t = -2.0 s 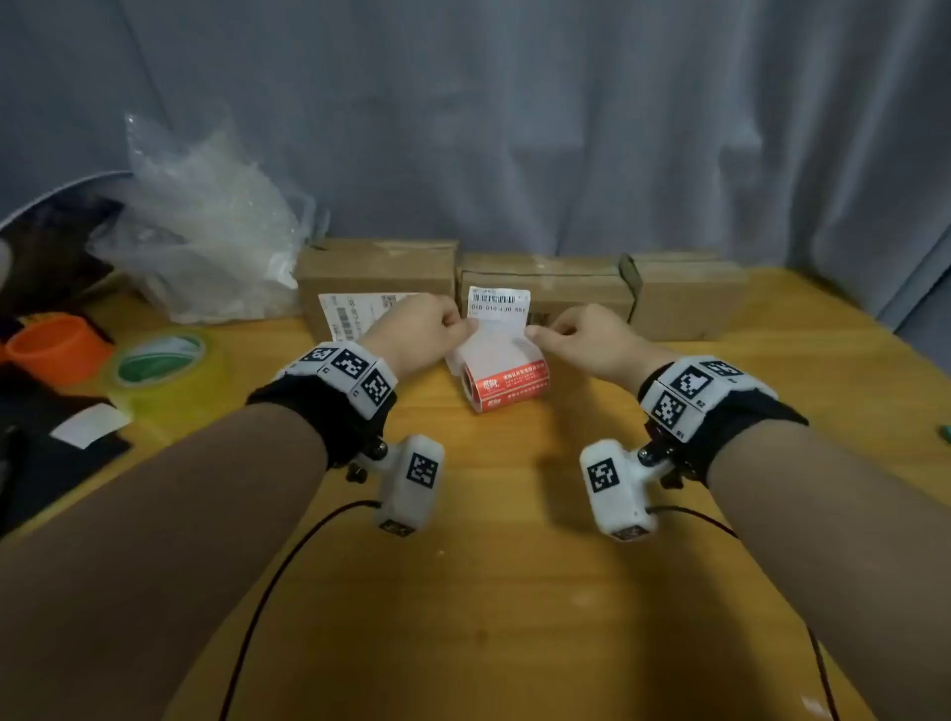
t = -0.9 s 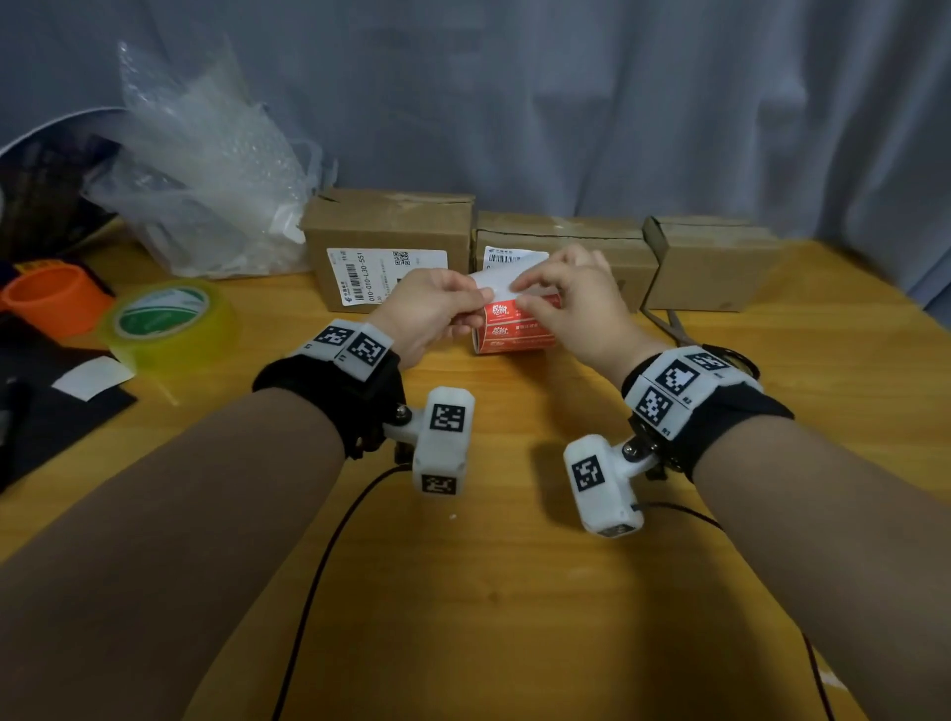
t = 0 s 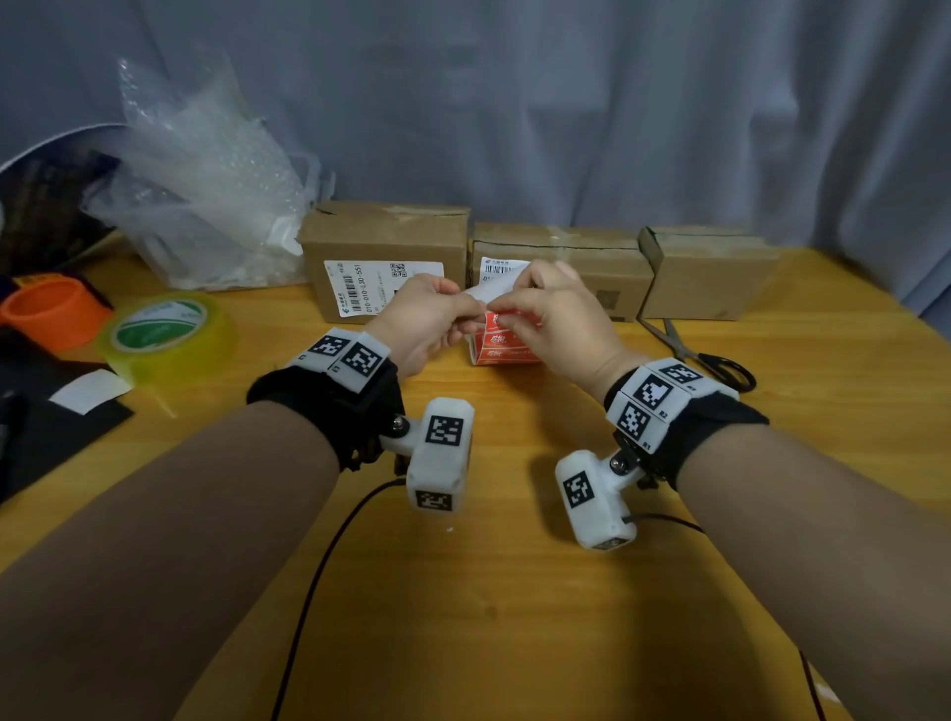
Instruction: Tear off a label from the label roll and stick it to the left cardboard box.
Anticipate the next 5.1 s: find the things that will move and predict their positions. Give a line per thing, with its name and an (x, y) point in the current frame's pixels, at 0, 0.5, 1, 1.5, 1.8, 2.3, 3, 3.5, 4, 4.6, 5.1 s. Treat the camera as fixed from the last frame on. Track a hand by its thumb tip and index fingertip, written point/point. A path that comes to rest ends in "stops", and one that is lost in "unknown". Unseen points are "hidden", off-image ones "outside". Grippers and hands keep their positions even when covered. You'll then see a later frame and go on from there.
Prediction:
roll of red labels: (501, 337) (501, 339) (499, 334) (505, 331) (514, 322) (512, 337) stops
red label sticker: (496, 320) (499, 321) (502, 317) (525, 304) (531, 292) (600, 246) (521, 241) (475, 172) (412, 196) (390, 204) (382, 194)
left hand: (484, 304)/(464, 291) (489, 304)/(467, 296) (496, 298)/(473, 293) (496, 303)/(472, 285) (492, 295)/(471, 280) (470, 310)/(463, 299) (519, 228)/(502, 231) (436, 175)/(442, 175) (367, 209)/(370, 199) (373, 205)/(372, 216) (374, 213)/(371, 216)
right hand: (499, 317)/(489, 306) (505, 318)/(499, 309) (503, 314)/(497, 309) (520, 302)/(511, 302) (546, 277)/(539, 275) (615, 223)/(616, 217) (510, 239)/(504, 221) (483, 170)/(482, 177) (415, 174)/(418, 189) (365, 194)/(400, 207) (359, 185)/(385, 202)

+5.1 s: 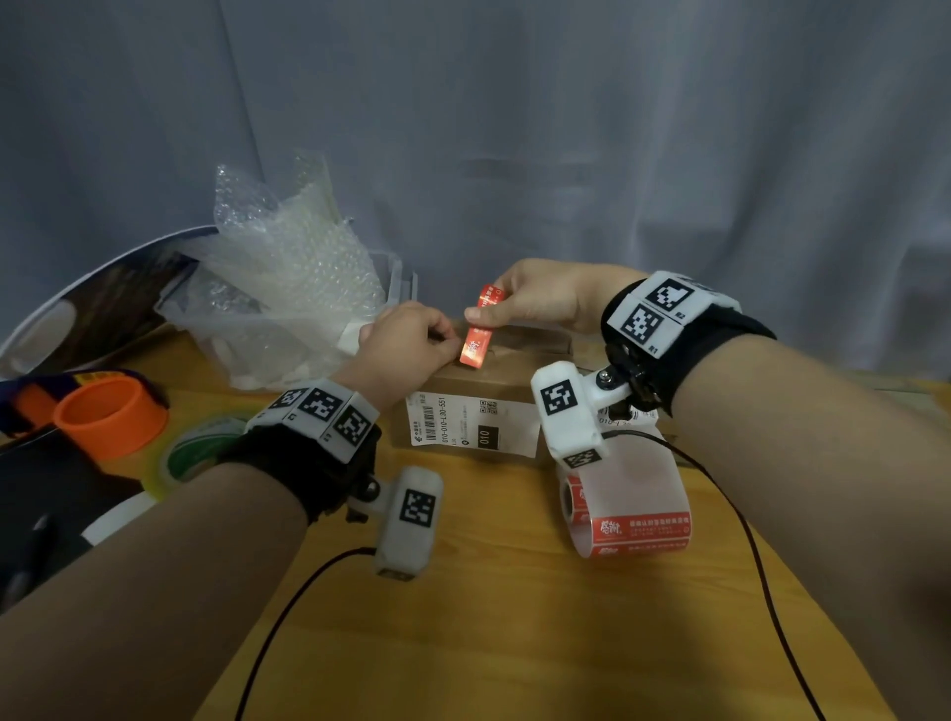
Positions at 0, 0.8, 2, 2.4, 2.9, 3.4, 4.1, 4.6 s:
red label sticker: (481, 326) (478, 340) (472, 351) (473, 353) (475, 356) (475, 356) (477, 349) (477, 349)
left hand: (465, 338)/(460, 340) (463, 344)/(466, 339) (457, 346)/(461, 313) (450, 347)/(460, 315) stops
right hand: (457, 317)/(482, 333) (457, 355)/(481, 346) (455, 342)/(478, 339) (462, 324)/(487, 310) (476, 354)/(465, 328) (471, 404)/(467, 331) (482, 402)/(464, 371) (479, 399)/(455, 366)

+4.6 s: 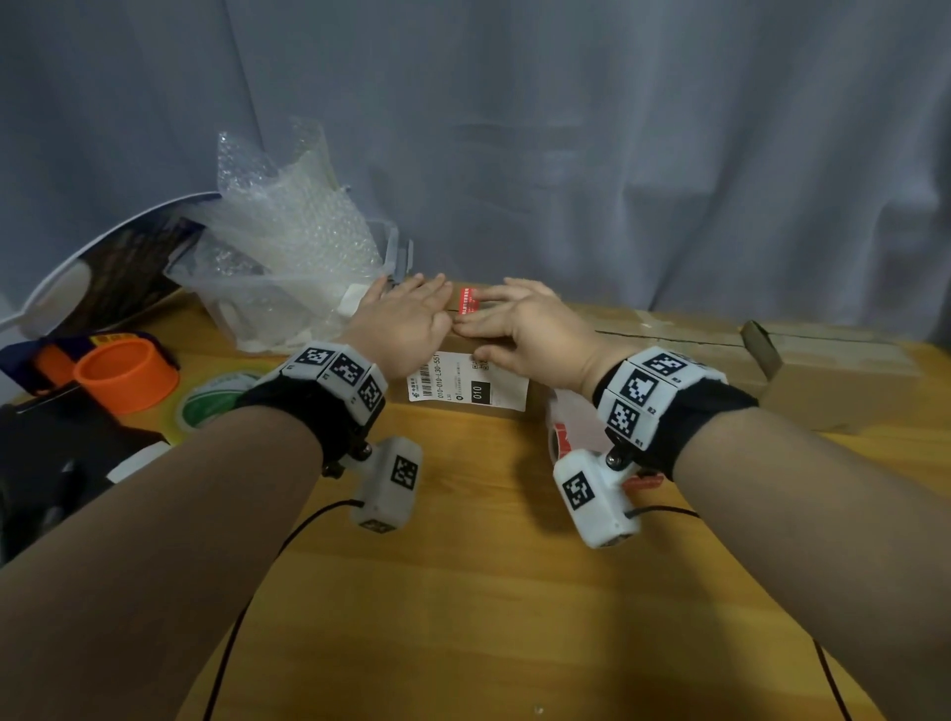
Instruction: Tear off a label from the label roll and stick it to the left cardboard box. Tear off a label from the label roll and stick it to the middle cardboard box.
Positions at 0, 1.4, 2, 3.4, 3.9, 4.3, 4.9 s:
roll of red labels: (588, 436) (588, 436) (588, 436) (629, 449) (622, 448) (615, 448) (609, 444)
red label sticker: hidden hidden hidden (634, 402) (626, 399) (618, 402) (611, 398)
left hand: (442, 306)/(449, 277) (466, 314)/(477, 308) (472, 300)/(484, 299) (603, 407)/(602, 404) (602, 402)/(604, 414) (602, 414)/(607, 403) (601, 395)/(602, 391)
right hand: (471, 350)/(449, 321) (499, 354)/(506, 306) (513, 359)/(508, 308) (679, 394)/(681, 407) (620, 406)/(622, 388) (616, 395)/(613, 386) (613, 392)/(608, 384)

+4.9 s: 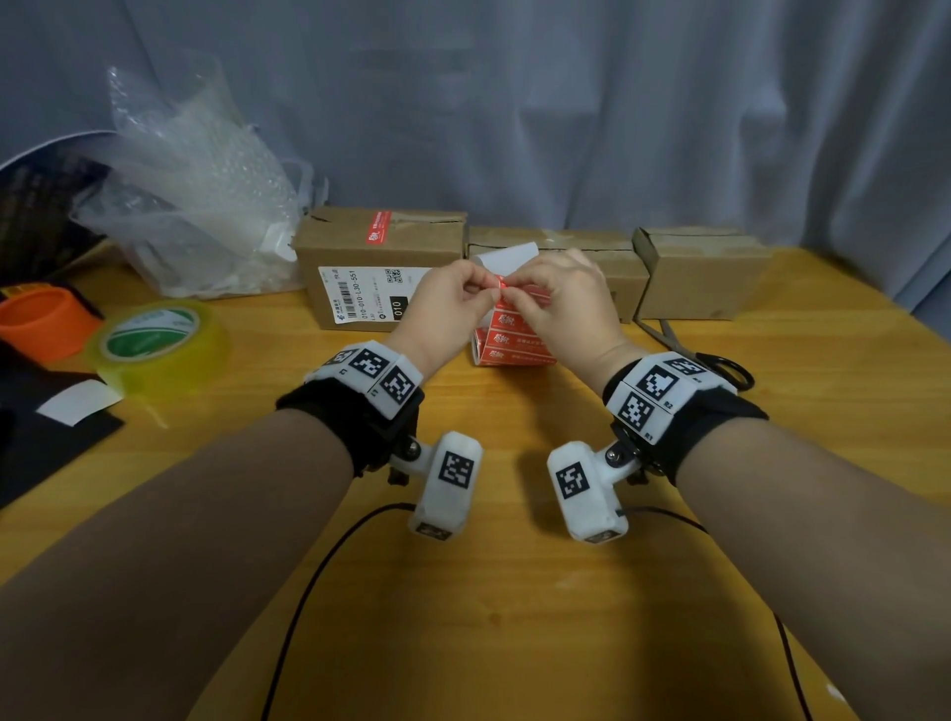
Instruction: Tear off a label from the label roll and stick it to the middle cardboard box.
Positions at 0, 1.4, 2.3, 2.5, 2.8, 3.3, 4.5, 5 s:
red label sticker: (505, 288) (551, 272) (528, 256) (532, 254) (535, 236) (573, 210) (548, 248) (550, 251)
left hand: (496, 286)/(499, 285) (477, 304)/(474, 320) (519, 248)/(517, 264) (531, 248)/(520, 269) (538, 243)/(516, 230) (552, 212)/(535, 192) (551, 271)/(538, 241) (549, 272)/(535, 243)
right hand: (503, 280)/(502, 277) (584, 251)/(579, 259) (540, 255)/(544, 252) (543, 251)/(548, 249) (545, 260)/(543, 242) (581, 196)/(584, 203) (541, 241)/(554, 254) (542, 252)/(559, 261)

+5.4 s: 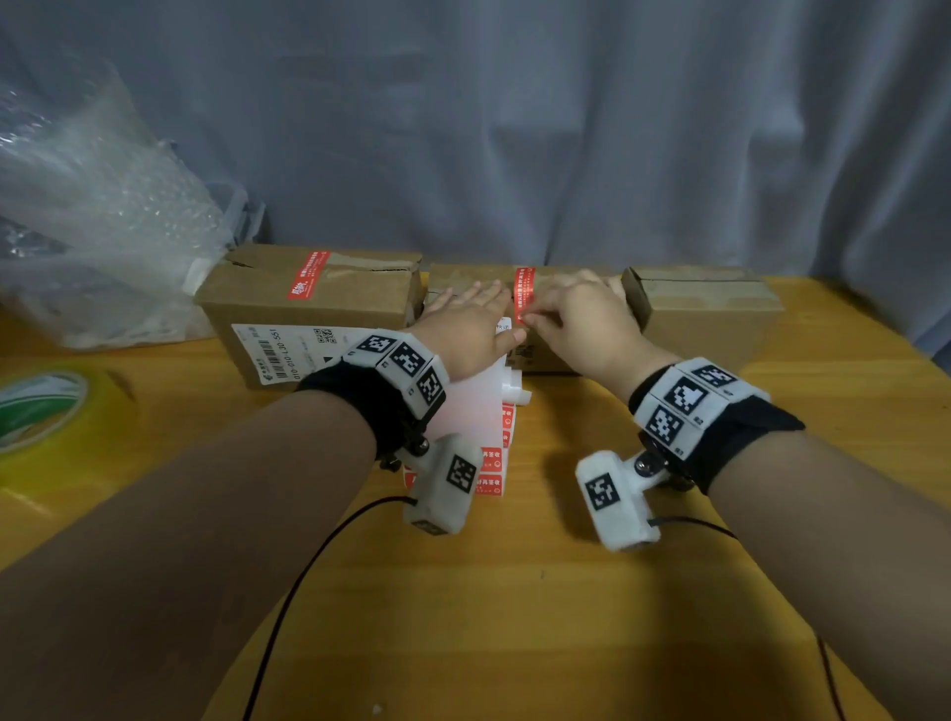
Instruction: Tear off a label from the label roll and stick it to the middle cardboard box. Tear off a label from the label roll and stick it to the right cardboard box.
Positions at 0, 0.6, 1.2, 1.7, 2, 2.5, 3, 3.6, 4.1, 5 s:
left hand: (522, 327)/(508, 282) (516, 332)/(506, 285) (515, 331)/(505, 284) (513, 334)/(508, 288) (514, 335)/(507, 287) (508, 332)/(504, 286) (506, 332)/(505, 292) (498, 281)/(497, 267) (413, 359)/(393, 403) (447, 391)/(420, 363)
right hand: (525, 311)/(522, 307) (531, 347)/(513, 287) (518, 352)/(514, 289) (525, 359)/(516, 283) (520, 363)/(514, 283) (519, 361)/(519, 277) (539, 335)/(515, 318) (561, 332)/(543, 323) (502, 395)/(549, 431) (492, 369)/(504, 374)

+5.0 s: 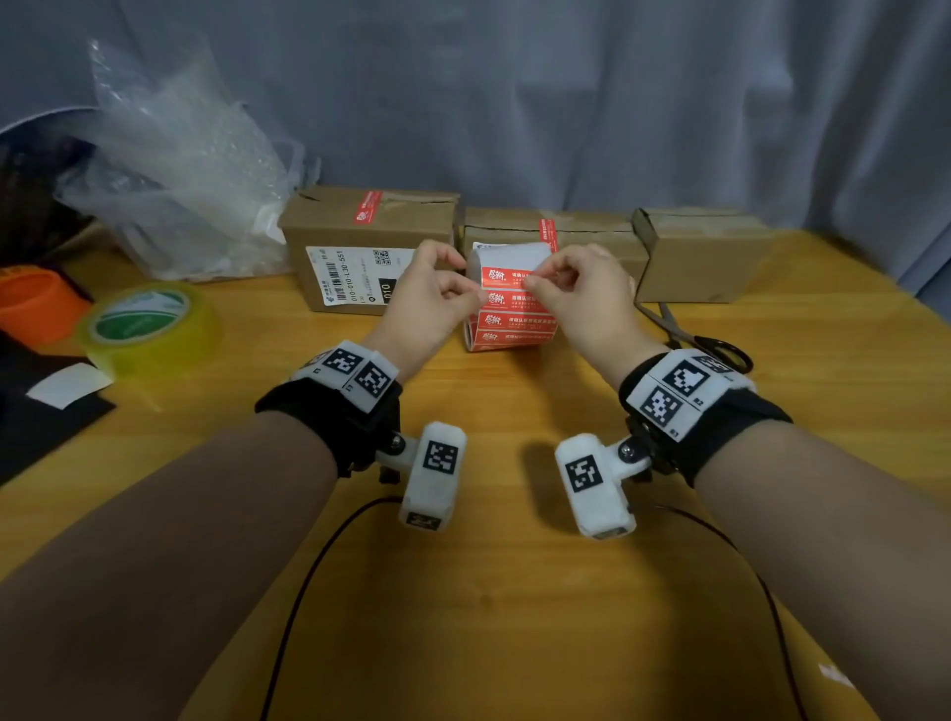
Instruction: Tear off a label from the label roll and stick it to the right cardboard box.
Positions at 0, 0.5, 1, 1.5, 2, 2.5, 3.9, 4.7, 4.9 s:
roll of red labels: (510, 312) (502, 312) (507, 311) (501, 308) (461, 283) stops
red label sticker: (507, 278) (498, 266) (494, 269) (531, 244) (533, 237) (537, 236) (723, 208) (720, 228) (719, 229)
left hand: (489, 288)/(467, 265) (491, 270)/(480, 254) (491, 268)/(476, 252) (464, 277)/(448, 255) (484, 237)/(481, 269) (528, 251)/(525, 269) (696, 242)/(690, 215) (692, 260)/(696, 226) (692, 259)/(697, 226)
right hand: (525, 272)/(535, 275) (494, 262)/(496, 248) (495, 257)/(498, 262) (553, 223)/(553, 236) (554, 208)/(552, 218) (528, 255)/(533, 250) (716, 209)/(732, 205) (709, 234)/(727, 224) (709, 234)/(722, 224)

